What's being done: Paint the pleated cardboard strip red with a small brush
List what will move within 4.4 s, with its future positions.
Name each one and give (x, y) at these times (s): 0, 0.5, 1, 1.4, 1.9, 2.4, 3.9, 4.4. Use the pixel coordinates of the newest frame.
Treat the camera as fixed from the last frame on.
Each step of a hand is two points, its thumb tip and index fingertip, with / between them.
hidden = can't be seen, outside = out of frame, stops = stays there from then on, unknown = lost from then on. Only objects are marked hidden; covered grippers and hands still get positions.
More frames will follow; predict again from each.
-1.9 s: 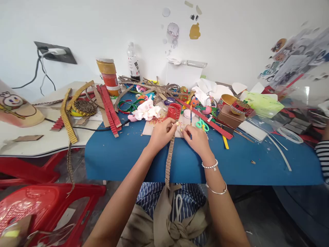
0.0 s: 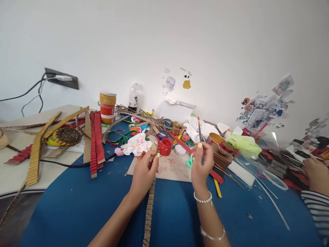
small blue paintbrush: (200, 139) (199, 151) (197, 152) (201, 144) (193, 146) (183, 149) (180, 153) (180, 151)
left hand: (158, 157)/(159, 160) (160, 157)/(160, 161) (160, 157)/(160, 162) (160, 156)/(159, 157) (161, 156)/(160, 157) (162, 158)/(162, 153) stops
right hand: (199, 147)/(196, 146) (204, 145)/(194, 150) (194, 144)/(186, 150) (198, 143)/(190, 148) (198, 143)/(190, 148) (203, 143)/(198, 152) stops

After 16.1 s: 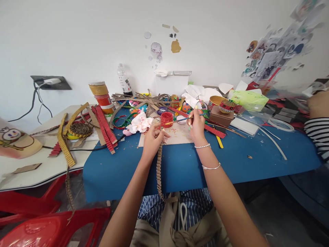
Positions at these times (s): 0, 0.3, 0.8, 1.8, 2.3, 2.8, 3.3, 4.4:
small blue paintbrush: (179, 120) (179, 120) (179, 120) (188, 114) (190, 114) (189, 115) (181, 118) (179, 120)
right hand: (197, 107)/(191, 118) (197, 107)/(191, 118) (197, 107)/(191, 118) (201, 107)/(195, 115) (189, 109)/(186, 115) (190, 109)/(186, 115) (196, 109)/(192, 117) (198, 107)/(191, 116)

